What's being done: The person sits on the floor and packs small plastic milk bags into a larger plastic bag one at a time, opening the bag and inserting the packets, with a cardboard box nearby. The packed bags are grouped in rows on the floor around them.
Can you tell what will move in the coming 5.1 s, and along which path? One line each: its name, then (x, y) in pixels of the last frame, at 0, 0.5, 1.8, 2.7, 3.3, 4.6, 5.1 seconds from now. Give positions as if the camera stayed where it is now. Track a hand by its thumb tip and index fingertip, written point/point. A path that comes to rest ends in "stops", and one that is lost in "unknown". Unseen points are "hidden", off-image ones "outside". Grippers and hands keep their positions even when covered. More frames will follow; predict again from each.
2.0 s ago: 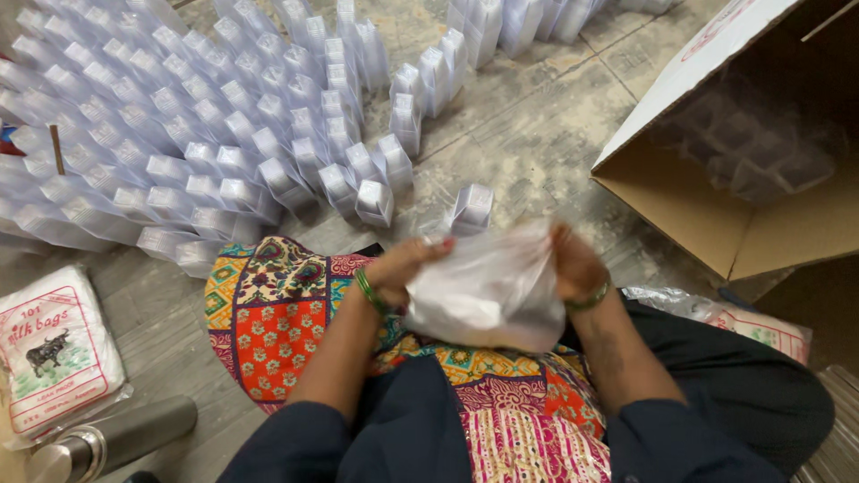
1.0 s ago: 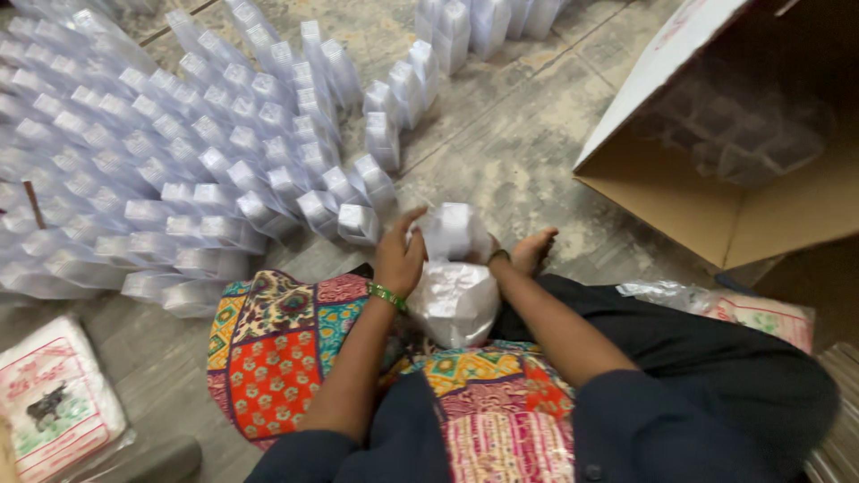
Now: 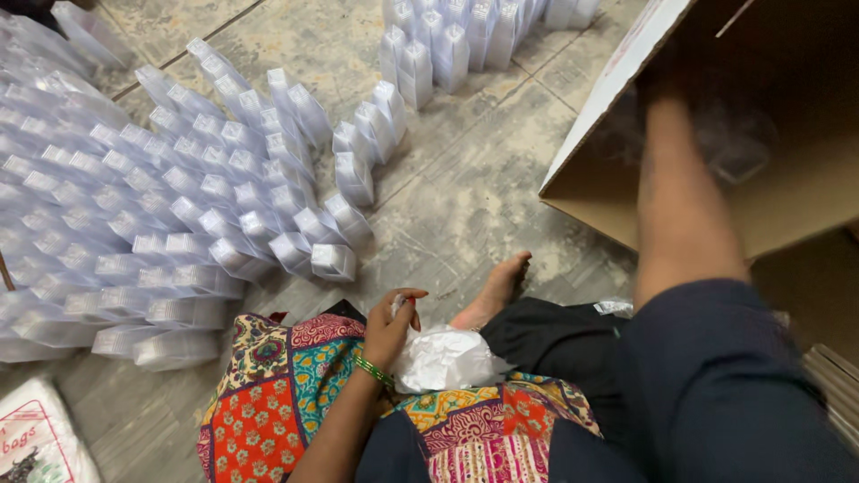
bunch of thin plastic bags: (446, 360) (460, 356) (443, 337) (451, 346) (453, 329) stops
clear plastic bottle: (348, 219) (348, 219) (348, 219) (348, 219) (348, 219) (436, 283) (427, 287)
clear plastic bottle: (353, 178) (353, 178) (353, 178) (353, 178) (353, 178) (454, 233) (437, 269)
left hand: (412, 302)/(423, 295) (431, 302)/(442, 299) (385, 271)/(408, 253) (418, 283)/(424, 302) (412, 267)/(404, 260) (403, 281)/(402, 267) (410, 277)/(404, 266)
right hand: (628, 66)/(646, 64) (562, 185)/(569, 185) (446, 291)/(448, 286) (460, 289)/(459, 299) (445, 255)/(454, 249) (449, 255)/(456, 212) (438, 294)/(433, 249)

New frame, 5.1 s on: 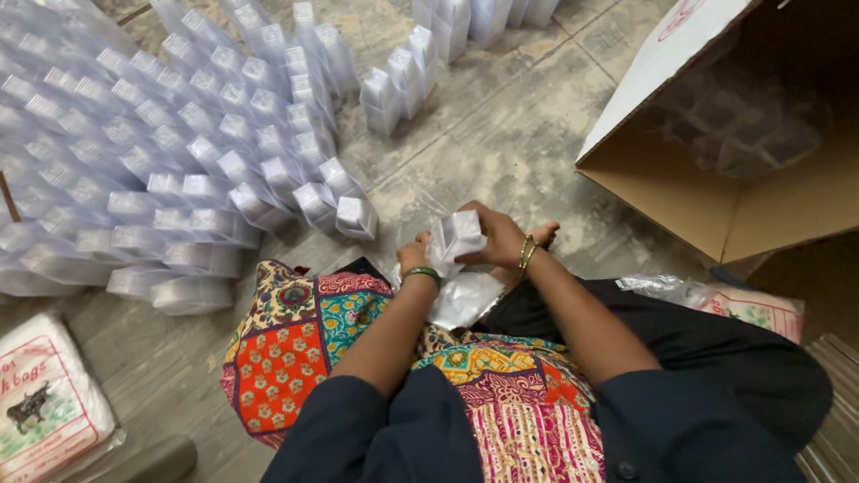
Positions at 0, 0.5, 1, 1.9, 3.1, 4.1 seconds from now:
bunch of thin plastic bags: (463, 299) (460, 303) (480, 313) (477, 317) (484, 321) (477, 316)
left hand: (425, 242)/(419, 230) (411, 247)/(433, 250) (445, 279)/(436, 244) (441, 265)/(447, 274) (448, 268)/(458, 283) (433, 258)/(444, 277)
right hand: (460, 260)/(457, 214) (511, 246)/(510, 226) (483, 257)/(490, 268) (503, 257)/(502, 262) (489, 254)/(479, 266) (484, 274)/(482, 293)

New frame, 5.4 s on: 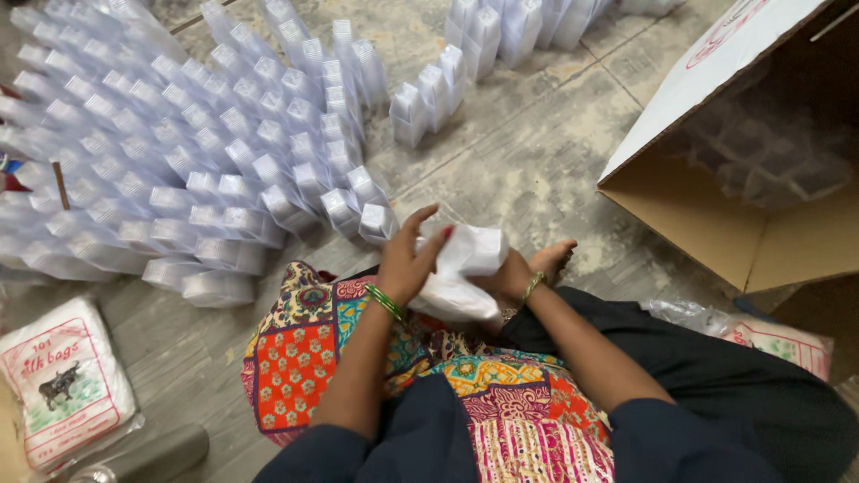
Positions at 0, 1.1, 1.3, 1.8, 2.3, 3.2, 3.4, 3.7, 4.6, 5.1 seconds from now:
bunch of thin plastic bags: (454, 298) (473, 321) (470, 317) (480, 313) (483, 322) (472, 295) (468, 299) (480, 302) (479, 310) (483, 314)
clear plastic bottle: (481, 250) (746, 141) hidden hidden hidden hidden hidden hidden hidden hidden
clear plastic bottle: (378, 224) (378, 224) (378, 224) (378, 224) (380, 220) (465, 217) stops
left hand: (445, 237)/(433, 217) (452, 271)/(448, 270) (443, 270)/(439, 271) (465, 274)/(456, 277) (475, 282)/(458, 270) (446, 258)/(451, 257) (436, 252)/(442, 250) (452, 242)/(454, 242) (451, 241)/(454, 261) (457, 248)/(456, 272)
right hand: (463, 277)/(465, 244) (720, 153)/(775, 157) (742, 100)/(781, 99) (550, 208)/(557, 205) (382, 242)/(383, 196) (471, 268)/(476, 248) (468, 260)/(469, 261) (487, 248)/(487, 254) (476, 259)/(475, 256) (495, 248)/(490, 256)

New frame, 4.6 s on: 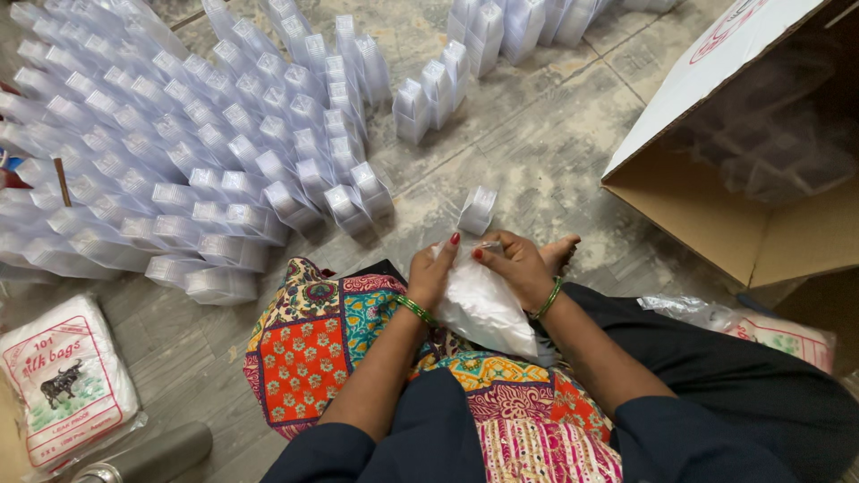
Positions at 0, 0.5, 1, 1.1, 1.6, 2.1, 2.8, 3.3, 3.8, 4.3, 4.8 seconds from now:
bunch of thin plastic bags: (483, 306) (486, 310) (498, 287) (495, 270) (474, 303) (486, 319) (477, 314) (474, 310) (461, 295) (499, 318) (496, 316)
clear plastic bottle: (476, 211) (476, 211) (476, 211) (476, 211) (476, 211) (447, 251) (471, 246) (461, 249) (449, 244) stops
clear plastic bottle: (372, 190) (372, 190) (372, 190) (372, 190) (372, 190) (369, 186) (504, 203) (503, 208) (474, 229) stops
left hand: (455, 238)/(457, 257) (460, 245)/(459, 269) (461, 230)/(473, 239) (454, 198)/(462, 202) (445, 231)/(432, 229) (461, 252)/(451, 249) (449, 251)/(443, 247) (446, 250)/(441, 243) (424, 232)/(438, 240) (478, 271)/(475, 261) (477, 271)/(476, 264)
right hand: (480, 255)/(478, 252) (499, 244)/(494, 252) (541, 208)/(527, 207) (528, 177)/(520, 178) (474, 224)/(476, 219) (370, 208)/(348, 161) (490, 230)/(501, 183) (491, 247)/(495, 205) (512, 251)/(513, 232) (510, 260)/(510, 264) (516, 253)/(521, 264)

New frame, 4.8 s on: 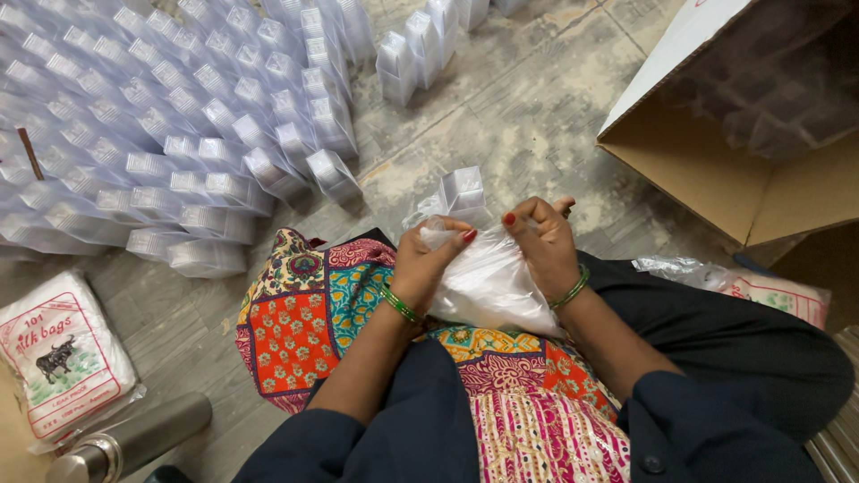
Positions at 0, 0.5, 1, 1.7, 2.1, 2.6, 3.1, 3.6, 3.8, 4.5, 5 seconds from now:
bunch of thin plastic bags: (489, 282) (491, 282) (491, 285) (472, 281) (445, 276) (467, 278) (463, 282) (453, 281) (457, 288) (472, 298) (477, 280)
clear plastic bottle: (436, 208) (436, 208) (436, 208) (436, 213) (436, 215) (463, 215) (735, 148) hidden hidden hidden hidden
clear plastic bottle: (464, 192) (464, 192) (464, 192) (464, 192) (464, 196) (477, 200) (852, 86) hidden hidden hidden hidden
clear plastic bottle: (333, 177) (333, 177) (333, 177) (333, 177) (333, 177) (333, 177) (333, 177) (333, 177) (333, 177) (335, 179) (448, 170)
left hand: (468, 236)/(468, 230) (470, 239)/(472, 234) (454, 224)/(465, 237) (431, 200)/(418, 198) (408, 186)/(402, 185) (478, 213)/(468, 174) (461, 217)/(459, 208) (442, 214)/(440, 212) (453, 225)/(448, 226) (485, 246)/(479, 237) (465, 207)/(474, 225)
right hand: (508, 217)/(513, 228) (518, 216)/(514, 217) (509, 232)/(503, 242) (483, 177)/(485, 174) (454, 224)/(458, 175) (451, 219)/(463, 184) (680, 162)/(722, 155) (809, 27)/(831, 34) (788, 63)/(795, 71) (338, 207)/(336, 158) (473, 192)/(489, 141)

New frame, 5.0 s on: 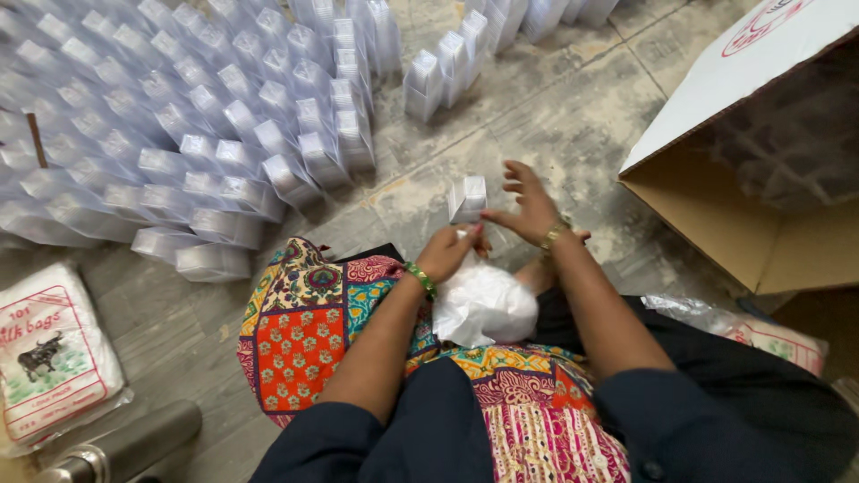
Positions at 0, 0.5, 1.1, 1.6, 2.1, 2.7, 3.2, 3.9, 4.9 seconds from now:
bunch of thin plastic bags: (483, 303) (482, 285) (483, 284) (480, 285) (478, 291) (479, 277) (487, 290) (481, 288) (457, 278)
clear plastic bottle: (467, 200) (467, 200) (467, 200) (467, 200) (467, 200) (467, 200) (473, 203) (487, 213) (465, 229)
clear plastic bottle: (423, 86) (423, 86) (423, 86) (423, 86) (423, 86) (423, 86) (421, 95) (526, 190) (495, 200)
left hand: (477, 229)/(484, 247) (443, 206)/(463, 212) (463, 216)/(466, 226) (467, 221)/(469, 222) (461, 214)/(462, 234) (438, 206)/(431, 200) (459, 221)/(454, 218) (459, 221)/(451, 211) (436, 198)/(430, 196)
right hand: (486, 215)/(506, 166) (492, 231)/(491, 229) (500, 221)/(494, 222) (496, 224)/(500, 222) (506, 237)/(493, 241) (478, 218)/(478, 199) (418, 103)/(415, 61) (511, 214)/(522, 165) (491, 233)/(500, 188)

